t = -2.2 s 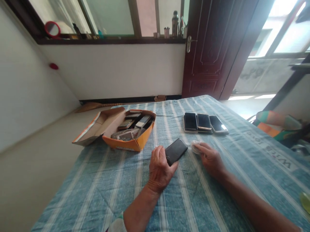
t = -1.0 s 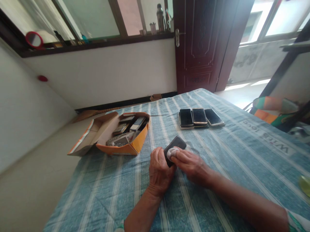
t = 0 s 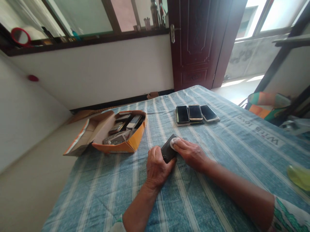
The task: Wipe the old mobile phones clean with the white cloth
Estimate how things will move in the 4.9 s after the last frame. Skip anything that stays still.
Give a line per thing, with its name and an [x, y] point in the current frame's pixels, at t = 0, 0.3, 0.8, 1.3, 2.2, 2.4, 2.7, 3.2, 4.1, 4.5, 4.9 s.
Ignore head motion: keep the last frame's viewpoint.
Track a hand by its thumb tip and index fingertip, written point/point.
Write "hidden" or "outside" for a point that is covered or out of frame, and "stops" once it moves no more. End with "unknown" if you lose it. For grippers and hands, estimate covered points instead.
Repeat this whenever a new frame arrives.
small white cloth: [175, 143] [173, 147] [172, 149] [182, 141] [172, 152] [178, 146] [182, 142] [187, 138] [174, 154] [179, 146] [182, 143]
right hand: [176, 151]/[169, 148] [174, 155]/[169, 153] [177, 155]/[169, 153] [184, 146]/[177, 145] [181, 156]/[171, 153] [182, 151]/[174, 150] [187, 147]/[176, 145] [190, 142]/[179, 140] [180, 157]/[172, 156] [186, 151]/[174, 148] [186, 148]/[176, 146]

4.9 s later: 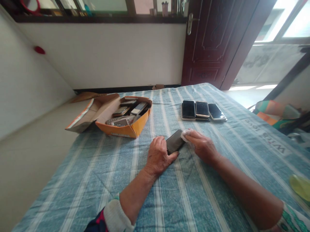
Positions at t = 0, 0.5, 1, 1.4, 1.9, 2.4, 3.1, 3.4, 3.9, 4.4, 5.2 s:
dark gray smartphone: [174, 142] [176, 142] [174, 147] [176, 144] [180, 142] [173, 140] [176, 135] [174, 136] [175, 139] [172, 143] [178, 141]
small white cloth: [185, 135] [187, 134] [175, 140] [172, 137] [191, 129] [176, 134] [185, 127] [183, 128] [184, 130] [175, 137] [186, 151]
left hand: [176, 152]/[169, 144] [176, 152]/[169, 144] [177, 154]/[170, 144] [177, 151]/[170, 139] [176, 152]/[171, 140] [177, 145]/[170, 146] [174, 140]/[169, 145] [174, 140]/[168, 143] [176, 149]/[171, 142] [175, 151]/[167, 140] [176, 152]/[168, 143]
right hand: [189, 141]/[179, 138] [191, 136]/[182, 134] [179, 143]/[174, 144] [176, 141]/[170, 142] [194, 132]/[186, 131] [182, 141]/[172, 136] [190, 133]/[180, 128] [186, 134]/[177, 128] [190, 133]/[180, 129] [178, 138]/[169, 137] [191, 152]/[184, 158]

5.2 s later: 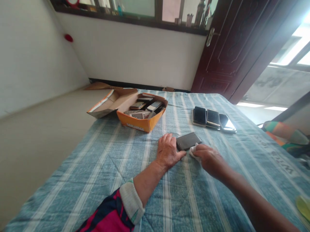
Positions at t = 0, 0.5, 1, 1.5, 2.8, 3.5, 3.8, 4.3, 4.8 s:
dark gray smartphone: [187, 142] [187, 138] [187, 138] [190, 141] [195, 144] [192, 138] [184, 133] [181, 132] [178, 131]
small white cloth: [194, 152] [200, 144] [194, 139] [194, 135] [197, 134] [192, 136] [197, 135] [192, 136] [222, 133]
left hand: [184, 152]/[177, 142] [185, 147]/[179, 132] [190, 147]/[187, 131] [191, 148]/[192, 132] [195, 154]/[200, 136] [194, 148]/[188, 131] [187, 136]/[175, 128] [183, 132]/[172, 127] [174, 126]/[168, 128]
right hand: [200, 154]/[192, 158] [207, 148]/[198, 142] [200, 149]/[190, 144] [197, 143]/[190, 135] [199, 137]/[190, 132] [196, 139]/[188, 134] [201, 138]/[193, 130] [197, 140]/[188, 133] [225, 136]/[222, 128]

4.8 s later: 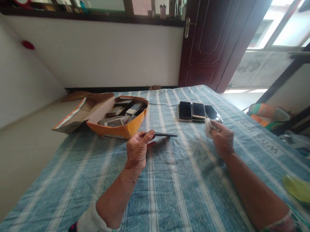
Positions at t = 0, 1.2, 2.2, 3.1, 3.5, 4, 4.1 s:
dark gray smartphone: [161, 135] [159, 135] [156, 133] [173, 139] stops
small white cloth: [208, 127] [206, 132] [204, 135] [201, 132] [202, 134] [200, 132] [203, 130]
left hand: [154, 131]/[149, 133] [150, 131]/[148, 135] [145, 129]/[145, 132] [164, 133]/[161, 138] [164, 134]/[162, 141] stops
right hand: [212, 130]/[208, 121] [208, 133]/[206, 125] [207, 135]/[205, 128] [206, 134]/[200, 126] [207, 133]/[202, 125] [206, 133]/[200, 126] [208, 132]/[204, 124]

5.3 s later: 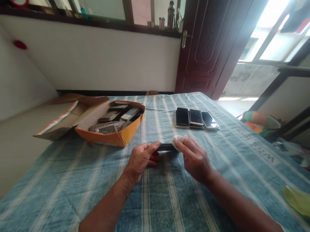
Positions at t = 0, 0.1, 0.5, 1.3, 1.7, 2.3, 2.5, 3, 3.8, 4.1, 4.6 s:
dark gray smartphone: [166, 147] [165, 148] [167, 149] [165, 148] [170, 147] [167, 146] [166, 142] [169, 136] [167, 137] stops
small white cloth: [177, 142] [177, 143] [182, 142] [169, 145] [185, 146] [182, 147] [180, 142] [183, 126] [174, 127] [169, 131] [168, 132]
left hand: [161, 141]/[159, 151] [161, 142]/[158, 153] [159, 147]/[156, 156] [160, 149]/[161, 152] [159, 148]/[160, 151] [158, 145]/[159, 150] [158, 138]/[157, 146] [162, 134]/[163, 139] [162, 136]/[164, 140] [163, 138]/[164, 139] [162, 139]/[164, 139]
right hand: [184, 149]/[172, 142] [181, 149]/[170, 143] [188, 146]/[177, 138] [174, 151]/[164, 143] [188, 146]/[177, 142] [186, 146]/[175, 140] [184, 141]/[174, 136] [188, 130]/[179, 122] [175, 134]/[167, 128] [171, 138]/[162, 133] [171, 139]/[161, 133]

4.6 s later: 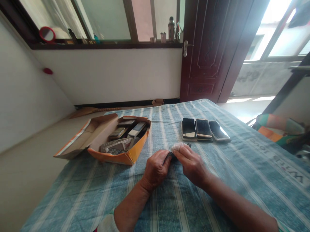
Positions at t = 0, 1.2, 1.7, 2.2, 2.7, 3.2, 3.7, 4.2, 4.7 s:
small white cloth: [176, 149] [188, 140] [182, 143] [189, 142] [173, 150] [179, 146] [182, 144] [179, 146] [170, 156]
left hand: [170, 156]/[172, 155] [170, 155]/[171, 153] [171, 156]/[172, 154] [171, 156]/[171, 155] [170, 155]/[171, 156] [170, 155]/[171, 154] [170, 156]/[171, 156] [172, 160]/[173, 159] [172, 161]/[167, 167]
right hand: [180, 156]/[169, 150] [195, 146]/[184, 140] [186, 151]/[175, 147] [196, 147]/[185, 139] [175, 158]/[169, 153] [180, 154]/[172, 150] [183, 152]/[175, 147] [181, 154]/[172, 152] [173, 165]/[165, 164]

